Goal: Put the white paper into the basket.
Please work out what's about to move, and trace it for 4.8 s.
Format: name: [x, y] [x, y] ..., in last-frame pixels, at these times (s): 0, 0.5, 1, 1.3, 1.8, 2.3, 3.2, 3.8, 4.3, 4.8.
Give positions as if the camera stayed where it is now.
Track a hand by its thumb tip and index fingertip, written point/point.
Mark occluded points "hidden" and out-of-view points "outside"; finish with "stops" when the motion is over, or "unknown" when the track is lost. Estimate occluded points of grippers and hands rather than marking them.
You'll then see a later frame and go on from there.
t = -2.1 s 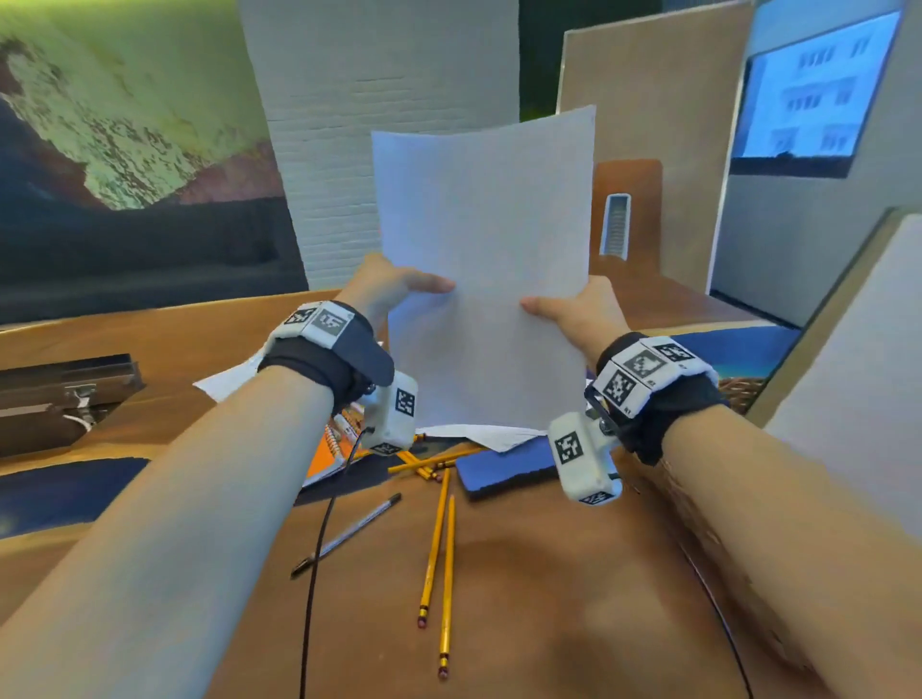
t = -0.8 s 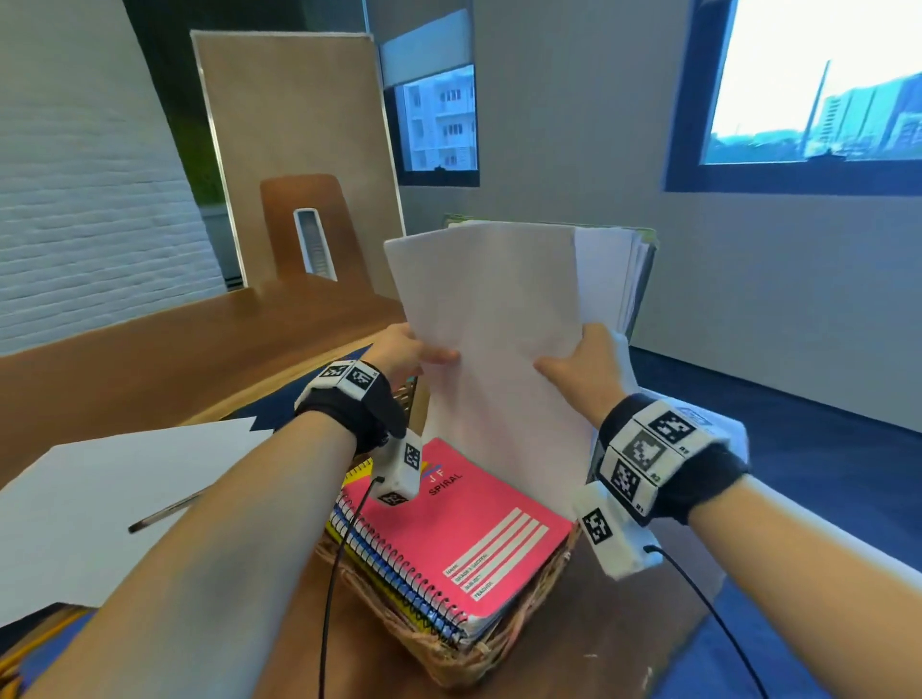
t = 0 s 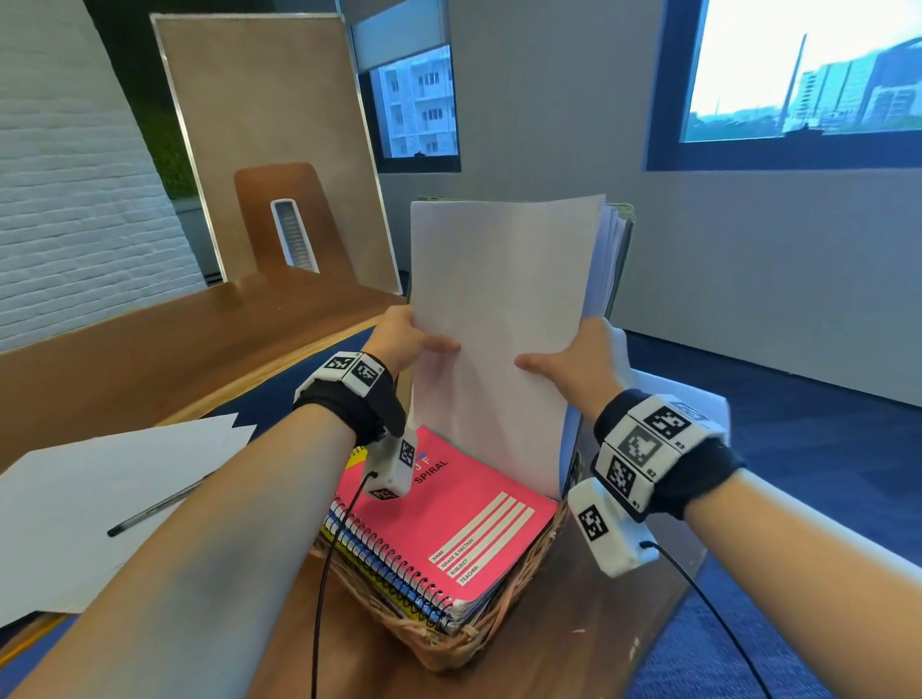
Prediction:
left hand: [459, 348]/[450, 323] [450, 353]/[444, 330] [449, 357]/[452, 337] [455, 364]/[451, 339] [437, 331]/[438, 319] [443, 334]/[431, 321] [538, 475]/[546, 481] [429, 316]/[414, 307] [413, 328]/[404, 309] [227, 387]/[233, 374]
right hand: [519, 348]/[541, 338] [523, 369]/[555, 354] [519, 344]/[562, 350] [554, 315]/[576, 317] [552, 366]/[576, 366] [571, 374]/[602, 317] [571, 330]/[601, 309] [580, 312]/[605, 295] [590, 313]/[653, 251] [319, 278]/[321, 209]

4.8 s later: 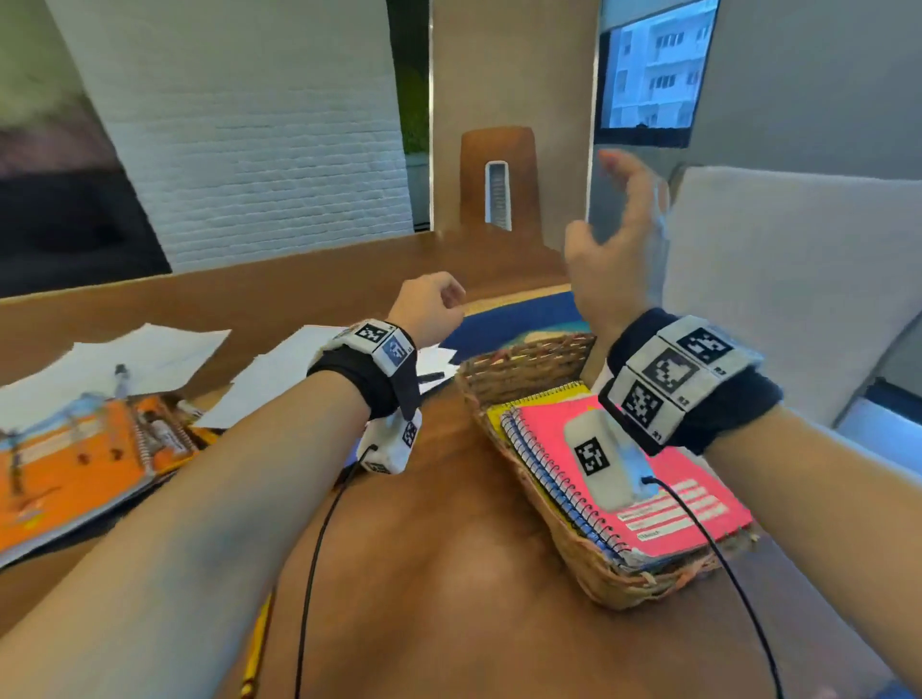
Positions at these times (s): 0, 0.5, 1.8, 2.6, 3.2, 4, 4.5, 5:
pair of white paper sheets: [281, 378] [281, 378] [281, 378] [231, 372] [194, 355] [104, 342] [99, 366] [128, 386]
left hand: [459, 307]/[463, 298] [156, 433]/[172, 438] [162, 419]/[172, 417] [200, 380]/[206, 388] [112, 363]/[111, 367] outside/[24, 292] [31, 324]/[25, 300] [80, 346]/[83, 329]
right hand: [584, 219]/[604, 155] [305, 346]/[285, 335] [288, 417]/[295, 414] [206, 391]/[206, 396] [297, 426]/[323, 398] [296, 421]/[300, 415] [280, 410]/[302, 388] [287, 394]/[307, 396]

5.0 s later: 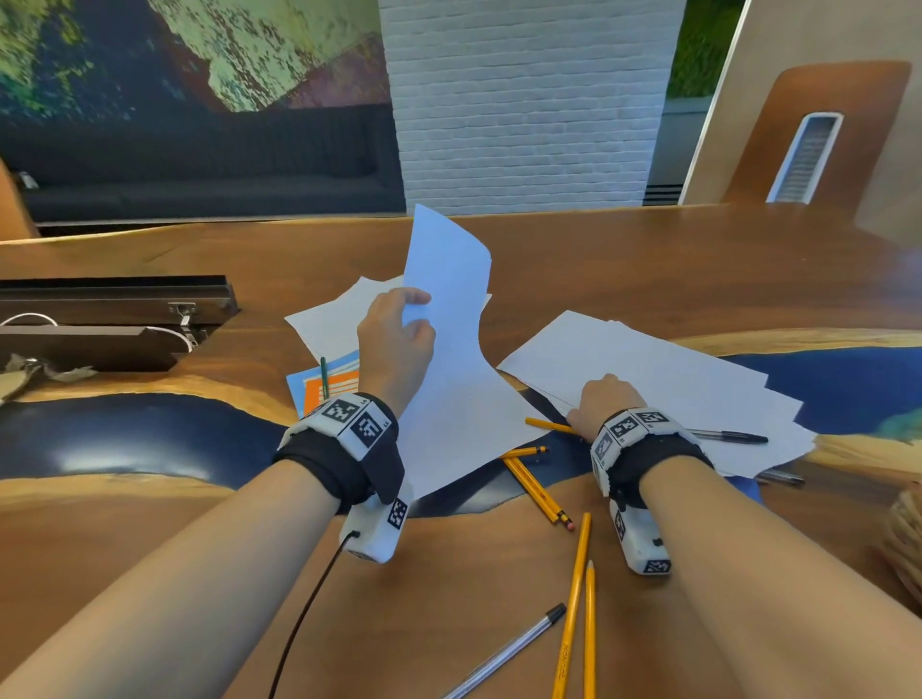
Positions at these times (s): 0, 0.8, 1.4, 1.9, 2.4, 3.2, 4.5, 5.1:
pair of white paper sheets: [449, 368] [476, 385] [565, 224] [789, 287] [808, 390] [821, 438] outside outside
left hand: [418, 314]/[421, 294] [460, 318]/[466, 312] [499, 201]/[517, 219] [691, 272]/[666, 194] [762, 345]/[725, 300] [776, 417]/[768, 353] outside outside
right hand: [576, 404]/[592, 410] [604, 356]/[605, 375] [531, 320]/[541, 244] [911, 309]/outside outside outside unknown

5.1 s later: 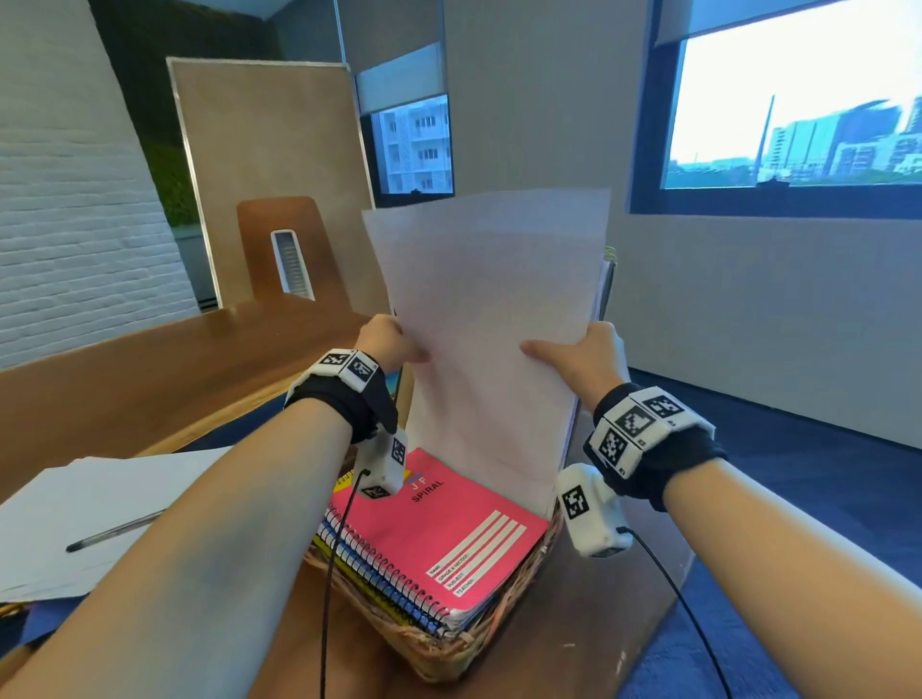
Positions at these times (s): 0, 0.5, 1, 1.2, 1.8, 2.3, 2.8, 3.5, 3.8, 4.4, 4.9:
pair of white paper sheets: [493, 346] [492, 375] [496, 367] [507, 369] [520, 366] [525, 367] [502, 359] [502, 359] [502, 359] hidden hidden
left hand: [431, 355]/[418, 342] [439, 318]/[428, 295] [433, 250]/[432, 238] [487, 250]/[491, 228] [560, 255]/[570, 240] [572, 272]/[573, 246] [552, 267]/[548, 230] [143, 456]/[156, 449] outside outside outside
right hand: [521, 342]/[539, 334] [521, 313]/[543, 302] [583, 250]/[575, 235] [632, 259]/[627, 237] [611, 272]/[607, 259] [620, 267]/[605, 263] [621, 264]/[636, 247] [207, 370]/[197, 372] [49, 521]/[59, 539] outside outside

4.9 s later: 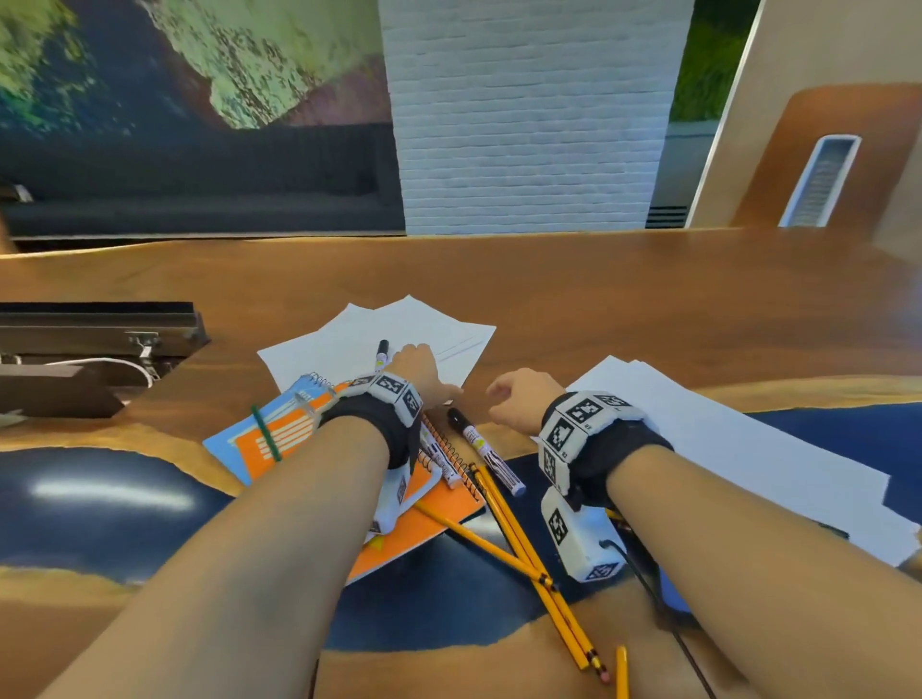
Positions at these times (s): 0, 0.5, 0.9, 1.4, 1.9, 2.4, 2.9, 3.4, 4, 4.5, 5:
bunch of white paper sheets: [377, 343] [382, 342] [374, 338] [365, 337] [385, 334] [530, 366] [630, 335] [671, 290] [591, 408] [593, 426] [624, 399]
white marker with black cap: [382, 356] [382, 356] [385, 346] [384, 345] [412, 343] [461, 339] [258, 474] stops
left hand: [461, 385]/[426, 359] [463, 396]/[427, 384] [428, 385]/[415, 380] [422, 375]/[417, 375] [424, 351]/[426, 358] [526, 431]/[526, 428] [577, 373]/[562, 352] [588, 304]/[512, 253] [479, 357]/[408, 316] [468, 352]/[431, 361] [531, 272]/[553, 212]
right hand: [493, 408]/[487, 390] [500, 406]/[494, 401] [505, 411]/[500, 408] [506, 413]/[500, 404] [478, 384]/[499, 413] [563, 377]/[569, 393] [701, 371]/[696, 362] outside [839, 355]/[829, 325] [863, 347]/[825, 338] outside/[836, 307]

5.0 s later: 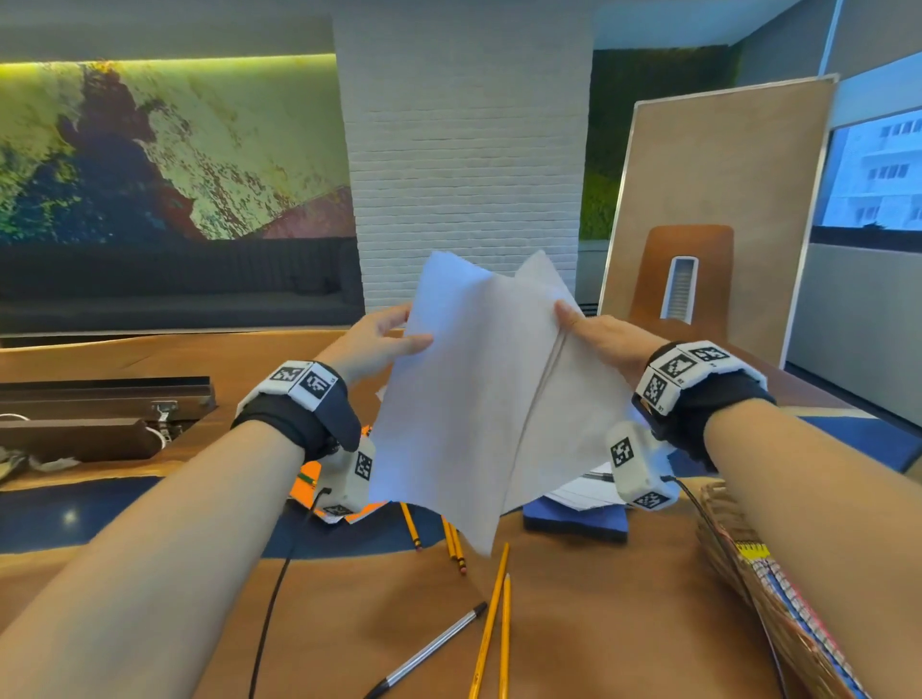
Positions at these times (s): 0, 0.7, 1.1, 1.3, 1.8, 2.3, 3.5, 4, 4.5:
bunch of white paper sheets: [483, 392] [506, 413] [520, 361] [577, 427] [602, 380] [617, 432] outside outside outside
left hand: [432, 335]/[441, 314] [474, 332]/[478, 341] [437, 298]/[430, 310] [520, 355]/[494, 332] [532, 383]/[534, 363] [569, 445]/[564, 403] [871, 338]/[858, 328] outside outside
right hand: [544, 297]/[547, 346] [539, 334]/[530, 349] [665, 275]/[599, 324] [628, 395]/[609, 374] [668, 391]/[640, 354] [673, 444]/[660, 400] outside outside outside

